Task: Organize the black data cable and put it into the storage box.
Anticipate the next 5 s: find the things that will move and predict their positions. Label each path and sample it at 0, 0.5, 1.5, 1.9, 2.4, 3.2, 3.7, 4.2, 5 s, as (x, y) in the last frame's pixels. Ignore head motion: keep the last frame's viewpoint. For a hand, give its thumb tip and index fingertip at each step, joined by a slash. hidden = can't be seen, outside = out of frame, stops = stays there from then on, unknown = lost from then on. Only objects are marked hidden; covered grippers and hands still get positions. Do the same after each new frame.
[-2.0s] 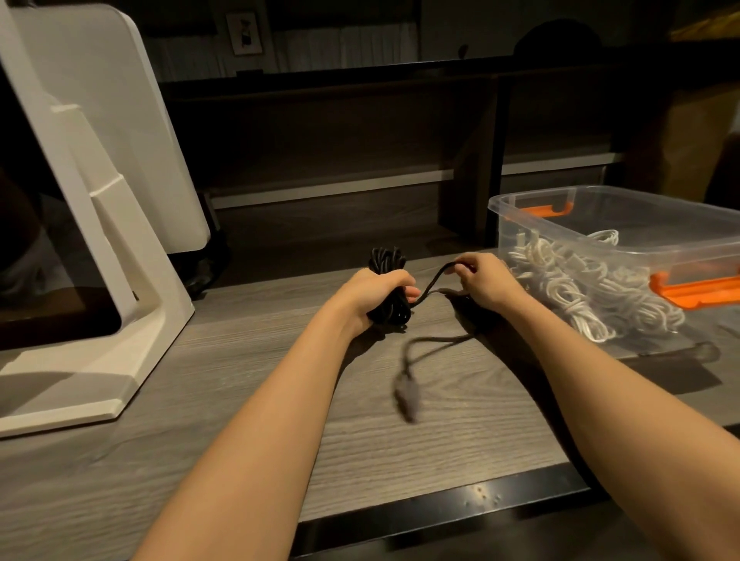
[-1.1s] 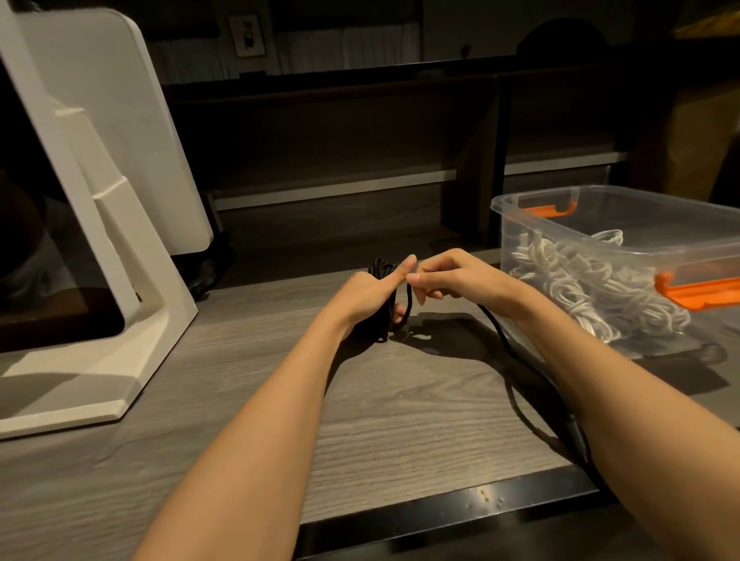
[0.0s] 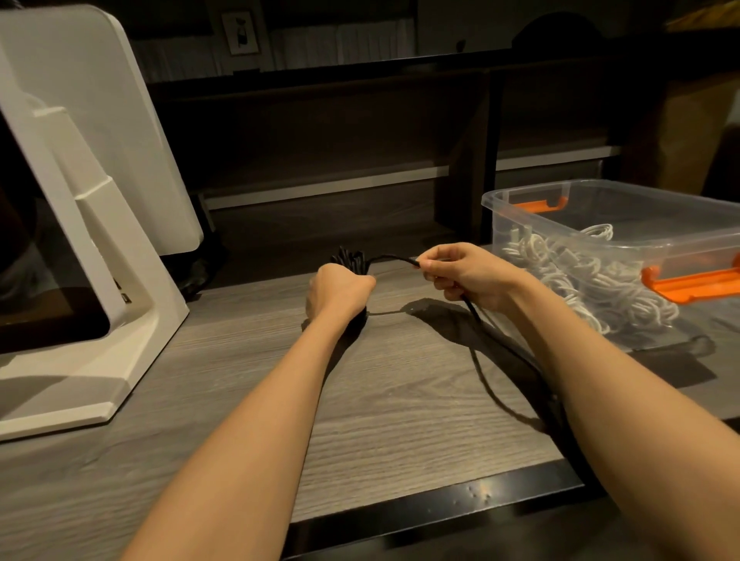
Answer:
black data cable: (354, 272) (368, 278) (406, 282) (409, 278) (399, 286) (404, 267) (379, 276) (387, 287) (423, 271)
left hand: (368, 276)/(359, 289) (392, 286)/(367, 297) (432, 307)/(414, 269) (443, 309)/(423, 267) (396, 300)/(383, 302) (419, 290)/(403, 244) (386, 298)/(360, 267) (394, 300)/(388, 287) (434, 291)/(433, 253)
right hand: (419, 265)/(413, 272) (401, 256)/(393, 248) (388, 246)/(391, 255) (383, 255)/(399, 265) (416, 239)/(422, 267) (419, 291)/(410, 300) (405, 296)/(411, 311) (375, 287)/(391, 299) (427, 268)/(422, 278)

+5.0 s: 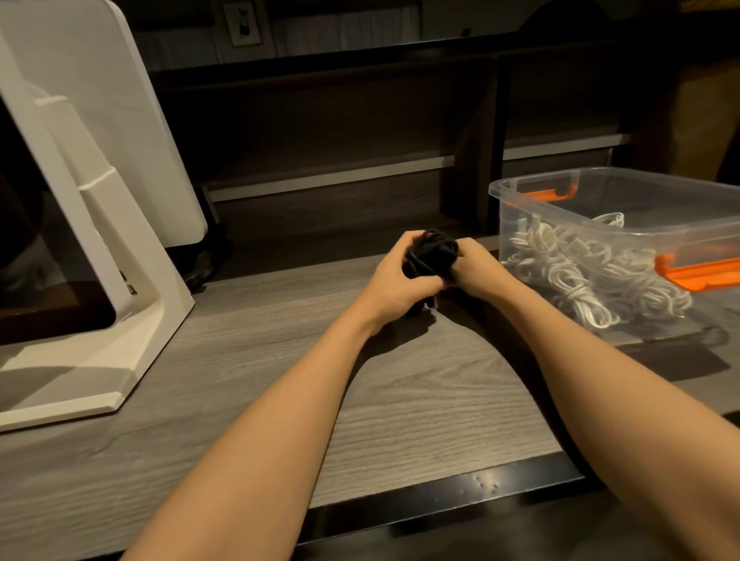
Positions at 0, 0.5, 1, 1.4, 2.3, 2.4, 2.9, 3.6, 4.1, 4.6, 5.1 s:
black data cable: (429, 261) (392, 256) (382, 260) (377, 257) (375, 277) (372, 277) (382, 274) (383, 273) (398, 262) (404, 259) (405, 260)
left hand: (440, 282)/(439, 243) (416, 245)/(398, 247) (397, 271)/(379, 246) (391, 269)/(378, 251) (376, 252)/(382, 259) (379, 253)/(384, 261) (386, 254)/(389, 260) (400, 263)/(394, 251) (403, 260)/(399, 243) (408, 261)/(397, 236) (410, 265)/(400, 243)
right hand: (433, 258)/(428, 269) (418, 263)/(419, 271) (403, 268)/(412, 285) (398, 266)/(404, 285) (397, 265)/(408, 287) (400, 264)/(414, 288) (397, 259)/(413, 281) (397, 254)/(409, 269) (406, 247)/(411, 260) (413, 257)/(414, 276) (418, 252)/(424, 280)

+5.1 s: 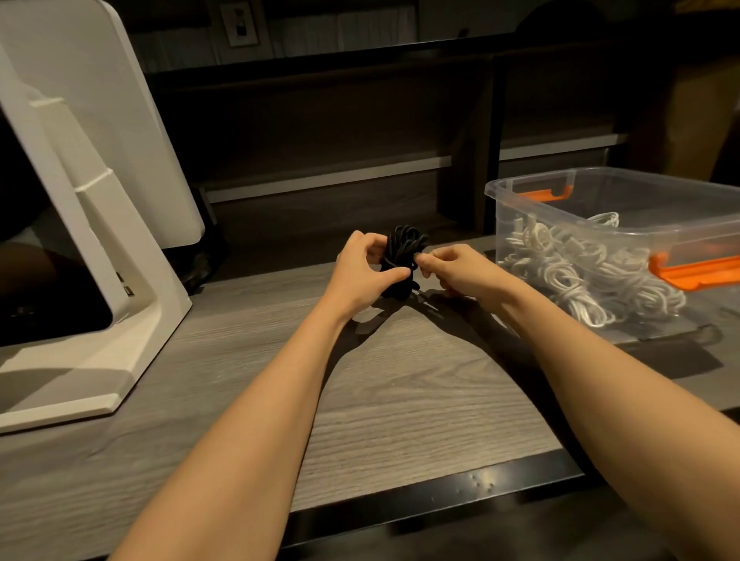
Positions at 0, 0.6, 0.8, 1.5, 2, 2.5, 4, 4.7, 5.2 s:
black data cable: (401, 260) (402, 256) (405, 260) (407, 271) (410, 263) (409, 266) (420, 270) (425, 275) (420, 279)
left hand: (407, 265)/(396, 243) (409, 265)/(398, 240) (414, 263)/(398, 240) (412, 264)/(405, 248) (422, 266)/(404, 244) (418, 269)/(409, 237) (402, 247)/(406, 239) (386, 242)/(395, 237) (406, 253)/(394, 251)
right hand: (414, 253)/(421, 280) (417, 249)/(422, 271) (419, 244)/(422, 266) (418, 252)/(421, 273) (421, 246)/(427, 274) (421, 247)/(414, 270) (412, 233)/(428, 226) (428, 225)/(421, 243) (422, 233)/(423, 248)

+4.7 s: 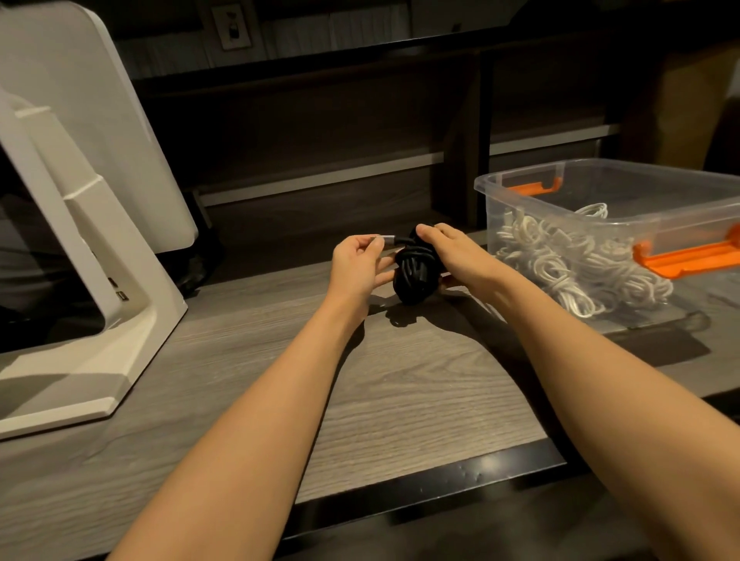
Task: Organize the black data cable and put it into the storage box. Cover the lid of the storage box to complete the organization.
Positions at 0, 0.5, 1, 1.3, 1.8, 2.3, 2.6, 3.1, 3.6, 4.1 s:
black data cable: (416, 271) (411, 275) (399, 280) (401, 279) (411, 277) (470, 192) (572, 168) (559, 207) (586, 205) (589, 202)
left hand: (377, 240)/(385, 234) (397, 249)/(385, 248) (405, 258)/(376, 258) (405, 280)/(388, 262) (416, 269)/(387, 257) (471, 159)/(463, 179) (517, 174)/(523, 169) (517, 184)/(533, 180) (584, 171)/(616, 173) outside
right hand: (417, 221)/(411, 240) (411, 229)/(414, 245) (405, 262)/(398, 254) (408, 257)/(402, 262) (418, 248)/(420, 242) (475, 134)/(483, 137) (563, 127)/(546, 153) (541, 193)/(525, 189) (615, 148)/(597, 167) outside

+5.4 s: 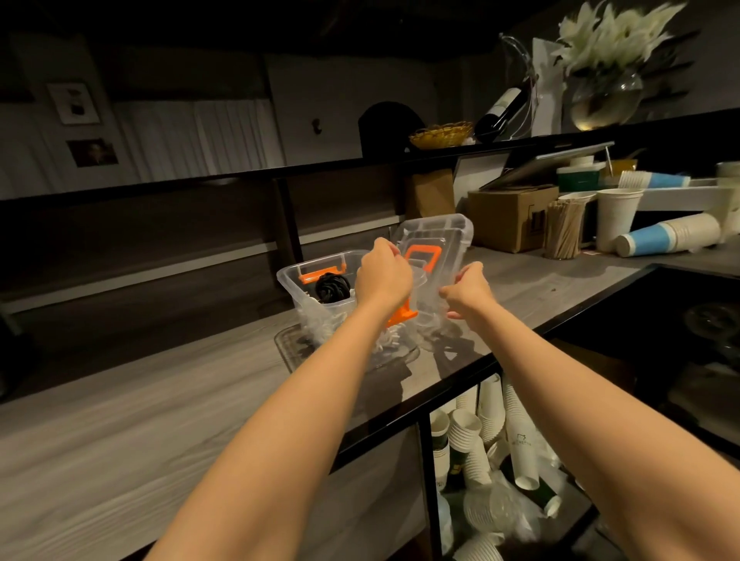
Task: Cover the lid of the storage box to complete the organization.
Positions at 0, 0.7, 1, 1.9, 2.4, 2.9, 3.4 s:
clear storage box with orange latches: (343, 310) (343, 310) (343, 310) (344, 325) (268, 348) (228, 372) (229, 374)
clear lid with orange handle: (428, 264) (347, 271) (344, 273) (338, 276) (270, 297) (220, 314) (221, 312)
left hand: (392, 257)/(398, 256) (328, 276)/(289, 272) (316, 279)/(286, 271) (317, 276)/(315, 292) (261, 272)/(255, 294) (131, 324)/(126, 323) (133, 317)/(120, 348)
right hand: (440, 292)/(456, 277) (394, 290)/(376, 281) (384, 263)/(375, 271) (366, 270)/(391, 267) (330, 281)/(321, 281) (294, 286)/(286, 278) (289, 287)/(309, 296)

